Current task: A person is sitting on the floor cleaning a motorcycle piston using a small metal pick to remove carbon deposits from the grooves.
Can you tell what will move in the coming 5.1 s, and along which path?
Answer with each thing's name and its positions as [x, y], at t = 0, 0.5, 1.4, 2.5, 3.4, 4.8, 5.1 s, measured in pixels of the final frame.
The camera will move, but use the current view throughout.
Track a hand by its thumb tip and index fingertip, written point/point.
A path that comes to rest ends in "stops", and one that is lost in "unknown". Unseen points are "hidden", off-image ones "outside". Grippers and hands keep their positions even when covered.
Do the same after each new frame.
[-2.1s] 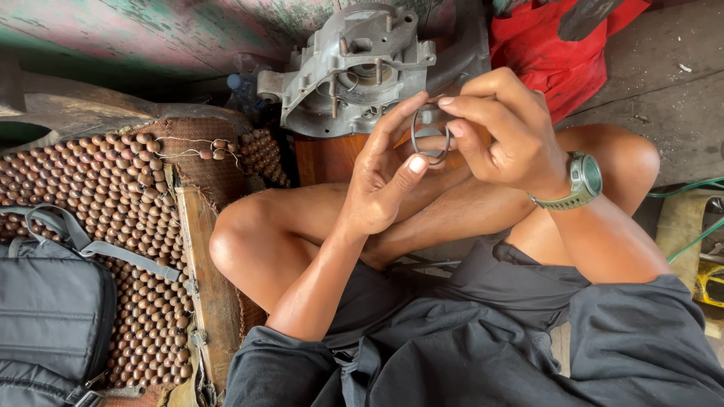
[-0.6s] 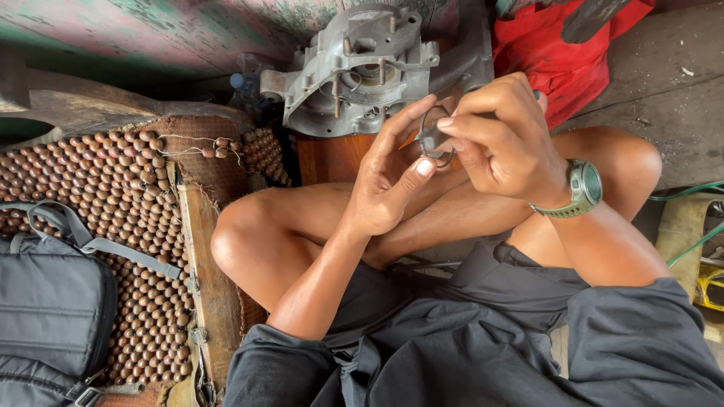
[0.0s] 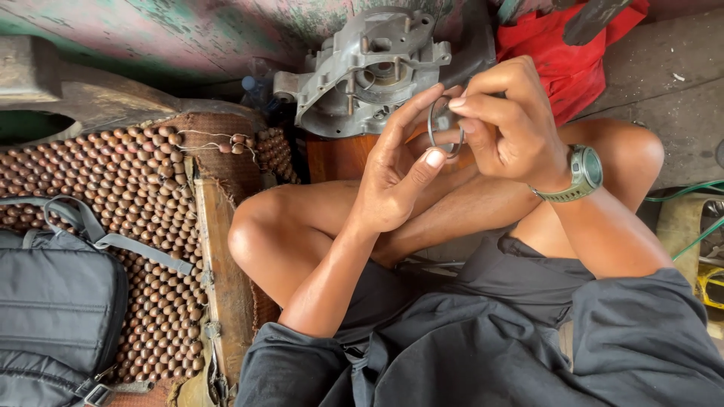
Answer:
thin metal piston ring: [446, 127] [402, 141] [439, 137] [441, 127] stops
small gray scraping tool: [448, 119] [396, 140] [446, 124] [445, 126] [446, 116] [440, 129] [441, 128]
left hand: [444, 157]/[437, 90] [402, 176]/[391, 97] [436, 169]/[432, 100] [438, 157]/[433, 92] [438, 159]/[435, 97] stops
right hand: [456, 114]/[455, 103] [411, 131]/[406, 122] [455, 117]/[458, 108] [457, 119]/[457, 107] [458, 116]/[458, 105] [457, 124]/[454, 114] [455, 124]/[454, 113]

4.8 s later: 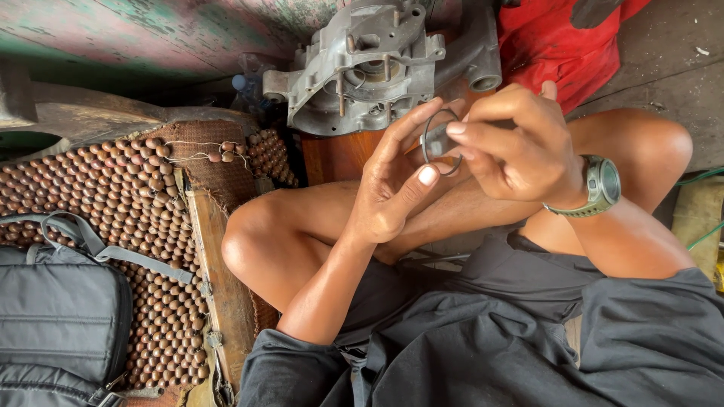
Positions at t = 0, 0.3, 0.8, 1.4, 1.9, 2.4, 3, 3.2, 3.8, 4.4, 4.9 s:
small gray scraping tool: [439, 140] [440, 139] [437, 123] [437, 125] [432, 143] [435, 124] [436, 124] [436, 125] stops
left hand: [438, 174]/[436, 106] [440, 174]/[437, 106] [438, 174]/[433, 105] [441, 175]/[436, 106] [444, 177]/[438, 106] [443, 174]/[434, 103] [428, 163]/[431, 105] [430, 165]/[429, 105] [435, 166]/[430, 103] stops

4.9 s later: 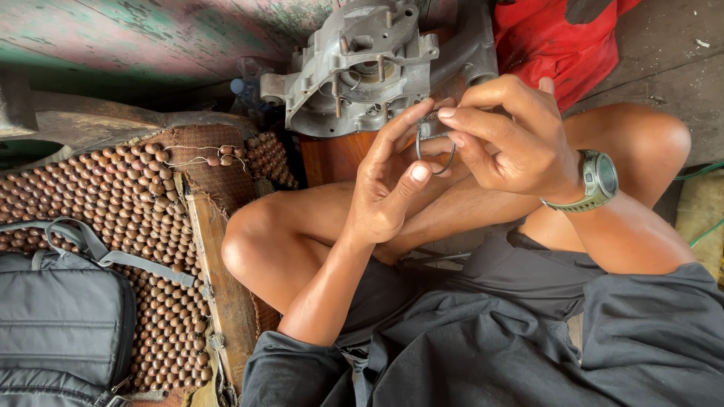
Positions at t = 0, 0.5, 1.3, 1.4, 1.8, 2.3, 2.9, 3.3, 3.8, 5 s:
small gray scraping tool: [431, 128] [430, 133] [431, 125] [427, 136] [431, 123] [426, 137] [426, 136] [431, 122] [425, 141] [486, 90]
left hand: [433, 168]/[427, 104] [432, 169]/[423, 102] [432, 170]/[424, 105] [433, 170]/[425, 104] [432, 170]/[424, 104] [432, 169]/[425, 105] [431, 168]/[425, 105] [430, 169]/[424, 105] [430, 168]/[425, 104] [409, 160]/[424, 98]
right hand: [450, 125]/[446, 112] [448, 126]/[445, 115] [448, 126]/[446, 111] [447, 129]/[442, 117] [449, 124]/[445, 111] [447, 128]/[443, 118] [447, 128]/[444, 117] [449, 125]/[445, 112] [445, 130]/[441, 121] [492, 100]/[502, 80]

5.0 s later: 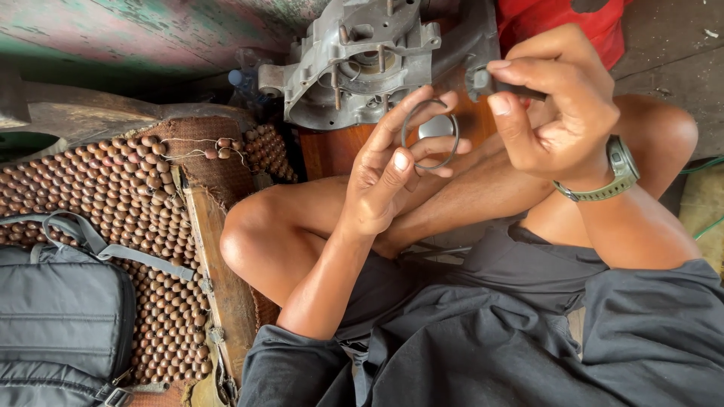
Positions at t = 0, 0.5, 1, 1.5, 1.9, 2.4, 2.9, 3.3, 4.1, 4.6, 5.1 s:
small gray scraping tool: [486, 81] [468, 87] [435, 118] [437, 108] [432, 123] [434, 116] [426, 136] [432, 118] [427, 137] [435, 120] [433, 123]
left hand: [408, 153]/[424, 90] [415, 157]/[424, 91] [434, 159]/[429, 90] [427, 159]/[426, 90] [428, 156]/[424, 93] [430, 158]/[423, 91] [431, 157]/[425, 91] [431, 162]/[425, 94] stops
right hand: [493, 91]/[503, 70] [481, 93]/[485, 74] [456, 114]/[451, 102] [459, 108]/[453, 97] [453, 118]/[448, 108] [454, 117]/[447, 105] [447, 130]/[442, 122] [450, 119]/[446, 106] [447, 127]/[445, 119] [450, 120]/[449, 107] [448, 123]/[447, 111]

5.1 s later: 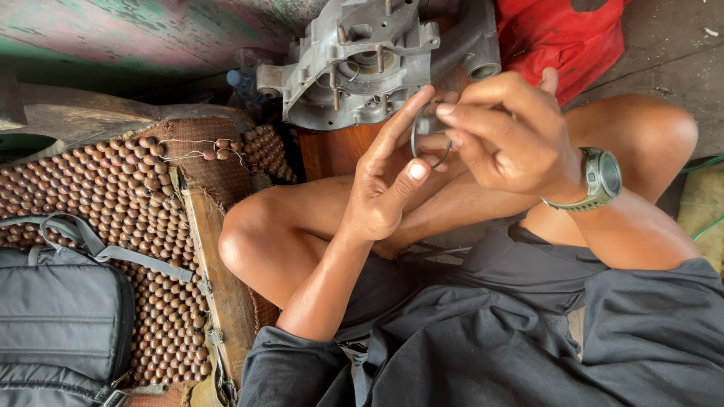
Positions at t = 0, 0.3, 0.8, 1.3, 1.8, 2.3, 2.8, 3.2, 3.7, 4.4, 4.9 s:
left hand: [432, 167]/[427, 93] [433, 167]/[427, 94] [435, 167]/[431, 95] [429, 167]/[424, 95] [435, 167]/[431, 98] [429, 166]/[423, 95] [429, 167]/[422, 94] [428, 168]/[422, 94] [428, 168]/[421, 96] [419, 177]/[415, 111] [438, 158]/[434, 88]
right hand: [446, 124]/[444, 112] [447, 125]/[448, 111] [450, 121]/[454, 106] [445, 122]/[447, 108] [441, 125]/[441, 111] [442, 123]/[444, 109] [442, 123]/[442, 110] [444, 125]/[445, 111] [444, 123]/[442, 111] [448, 143]/[435, 123] [460, 125]/[452, 100]

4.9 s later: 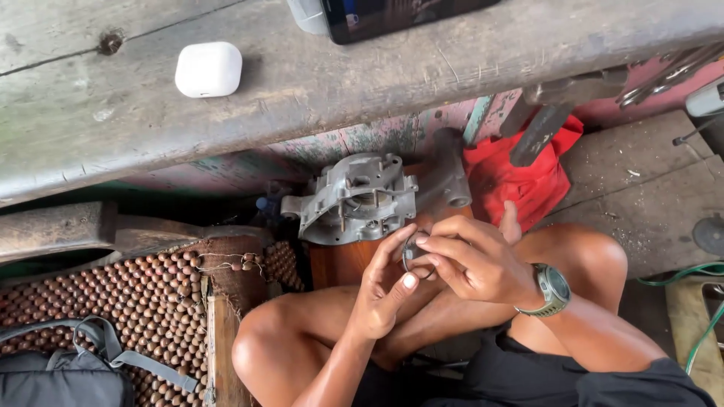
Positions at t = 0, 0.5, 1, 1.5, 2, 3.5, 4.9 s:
right hand: [433, 255]/[424, 240] [433, 256]/[421, 240] [432, 264]/[418, 247] [434, 259]/[418, 242] [429, 257]/[416, 243] [420, 248]/[409, 236] [425, 243]/[413, 231]

